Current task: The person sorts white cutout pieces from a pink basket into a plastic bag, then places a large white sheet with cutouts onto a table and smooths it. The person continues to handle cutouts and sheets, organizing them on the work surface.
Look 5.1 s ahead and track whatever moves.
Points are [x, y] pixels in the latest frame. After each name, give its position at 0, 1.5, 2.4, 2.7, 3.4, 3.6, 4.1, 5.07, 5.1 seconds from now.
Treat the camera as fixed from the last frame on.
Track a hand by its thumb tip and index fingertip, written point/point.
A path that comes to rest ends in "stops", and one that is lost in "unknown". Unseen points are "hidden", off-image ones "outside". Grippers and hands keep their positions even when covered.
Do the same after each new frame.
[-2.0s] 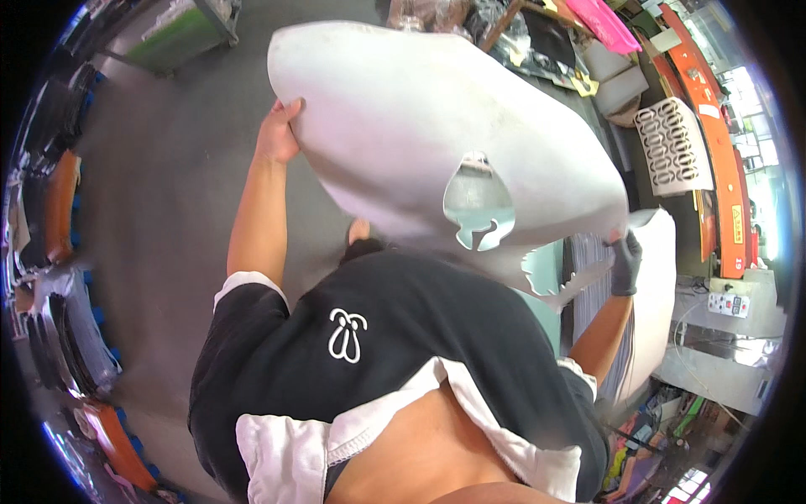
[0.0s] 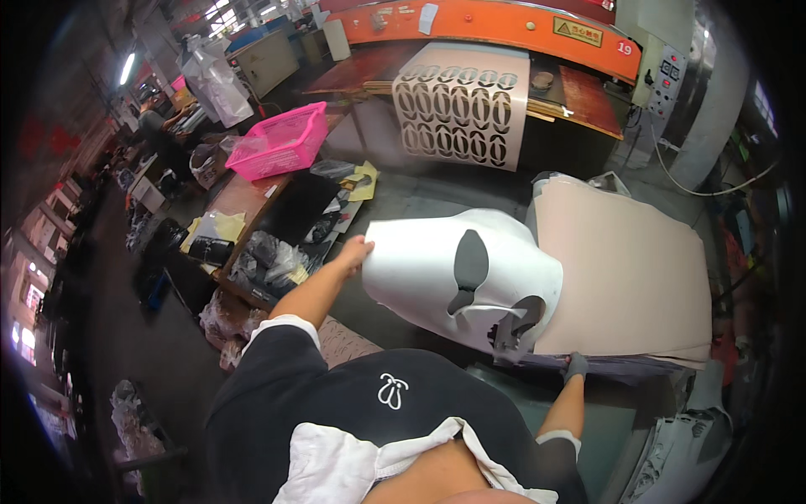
large white sheet with a few cutouts: [460, 277] [385, 200] [332, 194] [332, 171] [391, 158] [381, 160] [374, 167] [409, 163] [410, 163]
pale pink sheet with rows of cutouts: [461, 103] [461, 103] [467, 101] [469, 97] [472, 89] [468, 89] [472, 107] [498, 55] [505, 56]
left hand: [375, 244]/[376, 246] [340, 203]/[338, 205] [343, 190]/[339, 194] [355, 181]/[352, 183] [381, 154]/[377, 155] [373, 159]/[371, 160] [358, 166]/[356, 169] [382, 161]/[380, 164] [385, 159]/[382, 162]
right hand: [571, 349]/[568, 355] [537, 96]/[542, 100] [537, 102]/[536, 104] [537, 104]/[541, 108] [535, 122]/[545, 127] [538, 111]/[547, 113] [545, 99]/[547, 106] [570, 52]/[578, 53] [582, 51]/[588, 52]

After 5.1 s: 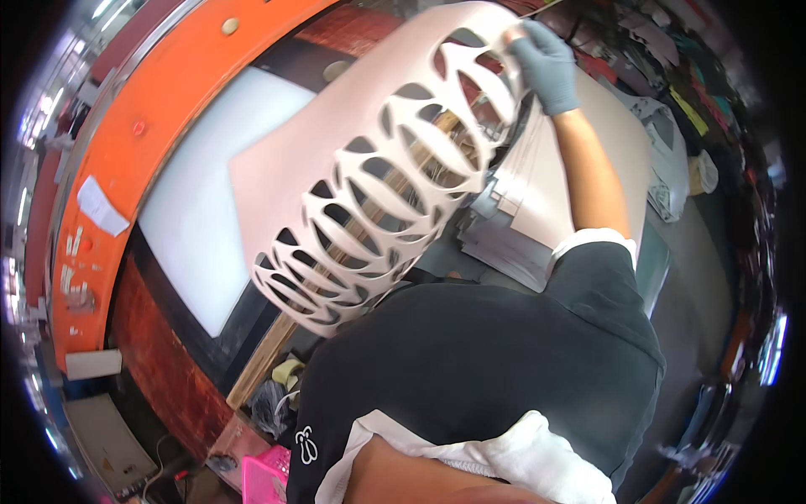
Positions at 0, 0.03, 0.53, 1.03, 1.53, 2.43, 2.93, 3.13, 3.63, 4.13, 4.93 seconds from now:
large white sheet with a few cutouts: [337, 343] [337, 342] [333, 315] [352, 339] [358, 387] [324, 392] [352, 398] [344, 389] [333, 346] [305, 450] hidden
pale pink sheet with rows of cutouts: [378, 170] [399, 159] [581, 177] [512, 185] hidden hidden hidden hidden hidden hidden hidden
pink plastic basket: [264, 479] [264, 479] [264, 479] [264, 479] [264, 479] [264, 479] [264, 479] [264, 479] [264, 479] outside outside
left hand: [312, 371]/[310, 372] [310, 367]/[308, 368] [311, 334]/[310, 336] [343, 368]/[342, 368] [353, 380]/[350, 381] [337, 393]/[332, 393] [368, 435]/[359, 440] [386, 433]/[378, 437] [377, 464]/[370, 468] outside outside
right hand: [511, 41]/[508, 31] [541, 34]/[536, 25] [661, 180]/[675, 181] [462, 114]/[438, 81] outside [317, 386]/[319, 377] [311, 378]/[309, 376] [300, 362]/[301, 359] [306, 361]/[300, 351] [264, 462]/[264, 460] outside

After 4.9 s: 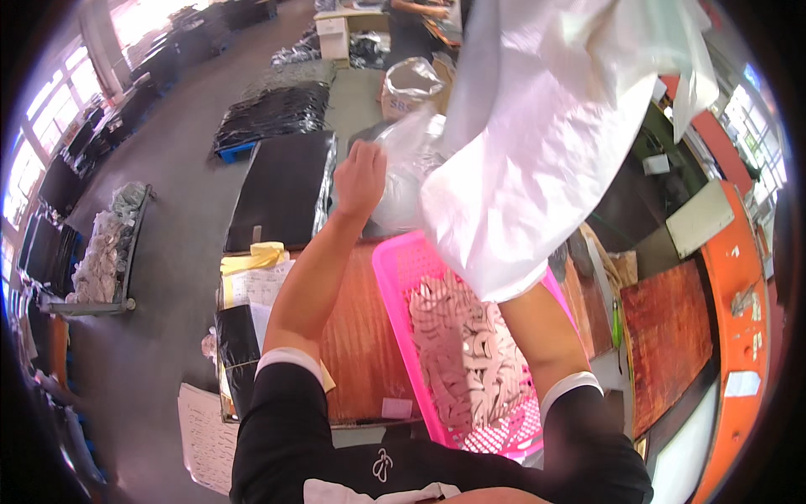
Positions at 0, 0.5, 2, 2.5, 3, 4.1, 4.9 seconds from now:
pink plastic basket: [472, 346] [472, 346] [494, 405] [495, 413] [501, 410] [479, 390] [519, 441]
clear plastic bag: [405, 166] [369, 223] [417, 318] [421, 338] [431, 319] [385, 281] [391, 360]
pile of pale cutout pieces: [469, 353] [469, 353] [491, 413] [486, 420] [487, 421] [479, 383] [463, 443]
left hand: [382, 155]/[378, 154] [380, 273]/[378, 276] [437, 389]/[419, 352] [425, 404]/[406, 369] [438, 401]/[414, 373] [399, 361]/[411, 355] [405, 412]/[421, 420]
right hand: [472, 223]/[475, 230] [492, 229]/[501, 227] [521, 245]/[511, 234] [513, 304]/[510, 289] [529, 290]/[534, 271] [483, 270]/[496, 259] [476, 346]/[498, 337]

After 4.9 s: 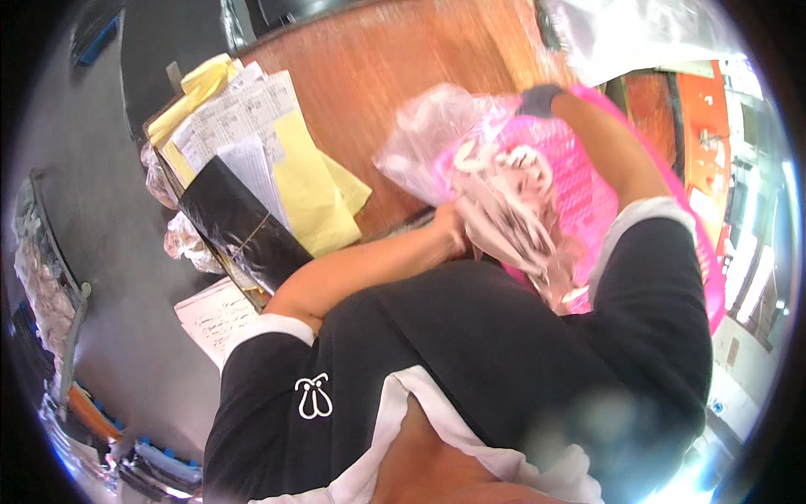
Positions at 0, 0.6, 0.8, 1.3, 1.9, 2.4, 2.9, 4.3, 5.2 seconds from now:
pink plastic basket: [579, 208] [556, 182] [574, 189] [598, 207] [636, 229] [634, 236] [641, 227] [600, 176] [546, 98]
clear plastic bag: [441, 139] [418, 122] [424, 124] [453, 124] [469, 142] [472, 143] [470, 139] [455, 117] [438, 126]
pile of pale cutout pieces: [516, 214] [485, 187] [495, 196] [518, 189] [514, 185] [497, 162] [468, 139] [455, 135] [444, 152]
left hand: [472, 195]/[489, 199] [423, 182]/[434, 183] [418, 171]/[420, 174] [470, 195]/[466, 202] [481, 204]/[483, 208] [483, 211]/[473, 216] [484, 200]/[487, 205] [408, 125]/[409, 134] [396, 148]/[369, 130]
right hand: [513, 110]/[527, 101] [490, 88]/[501, 80] [499, 95]/[509, 88] [533, 102]/[541, 94] [556, 125]/[568, 119] [566, 134]/[580, 134] [565, 153]/[578, 148] [649, 92]/[655, 73] [566, 70]/[566, 59]

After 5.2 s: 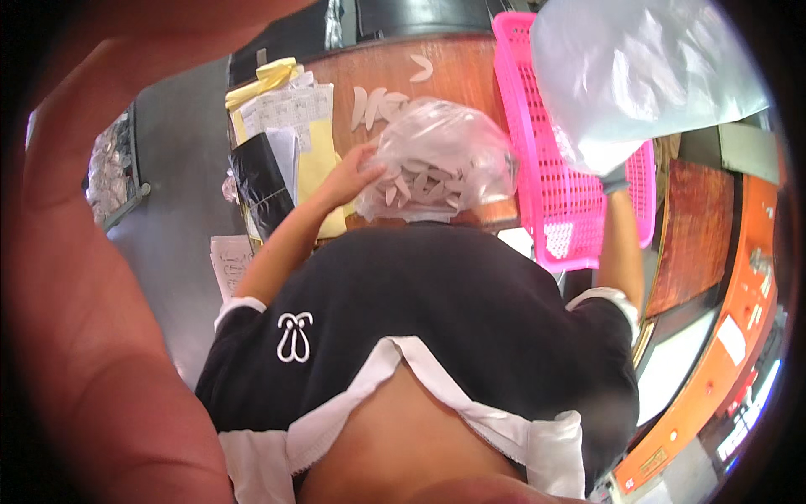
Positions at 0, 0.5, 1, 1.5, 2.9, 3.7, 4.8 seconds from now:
pink plastic basket: [573, 164] [576, 182] stops
clear plastic bag: [438, 161] [438, 163] [438, 163] [437, 166] [455, 217] [466, 222] [460, 208]
pile of pale cutout pieces: [426, 183] [421, 182] [421, 182] [422, 184] [444, 223] [476, 235] [458, 211]
handful of crescent cutout pieces: [378, 107] [378, 107] [394, 101] [353, 97] [397, 125] hidden hidden
left hand: [382, 167]/[372, 148] [366, 123]/[347, 112] [406, 109]/[379, 100] [369, 105]/[363, 93] [400, 147]/[403, 113] [448, 230]/[456, 225] [424, 57]/[434, 56]
right hand: [595, 135]/[600, 123] [477, 268]/[480, 264] [466, 265]/[473, 256] [459, 203]/[485, 189] [517, 279]/[513, 279] [516, 268]/[511, 263] [495, 266]/[495, 264]

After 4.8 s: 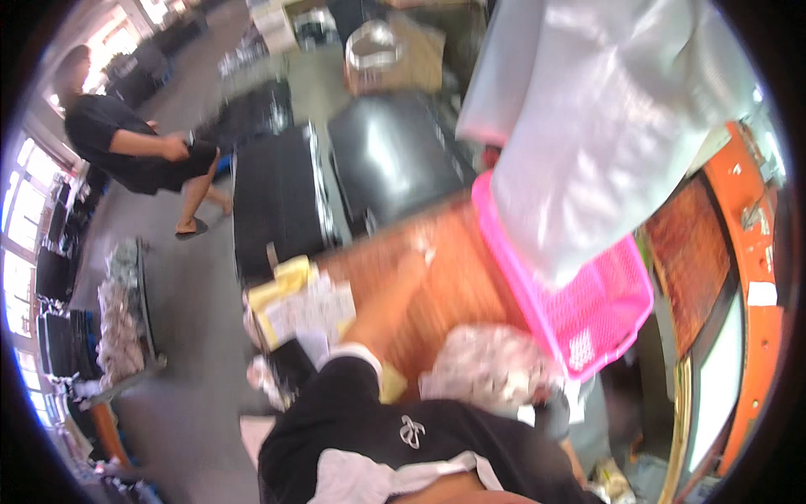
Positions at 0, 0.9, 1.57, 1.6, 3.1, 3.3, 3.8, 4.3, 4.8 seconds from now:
clear plastic bag: [491, 368] [477, 362] [426, 283] [424, 286] [427, 333] [425, 332] [434, 334] [418, 346] [414, 343]
pile of pale cutout pieces: [491, 373] [492, 372] [432, 297] [430, 299] [427, 362] [412, 356] [421, 359] [408, 376] [408, 370]
left hand: [419, 237]/[426, 233] [472, 374]/[477, 364] [369, 290]/[370, 263] [366, 296]/[370, 270] [404, 399]/[406, 377] [423, 406]/[429, 384] [416, 395]/[416, 366] [438, 362]/[437, 354] [427, 362]/[420, 360]
right hand: [535, 401]/[534, 400] [539, 386]/[531, 391] [528, 326]/[519, 326] [514, 328]/[506, 328] [464, 335]/[471, 313] [441, 339]/[450, 330] [462, 341]/[475, 335] [428, 388]/[428, 380] [419, 374]/[423, 365]

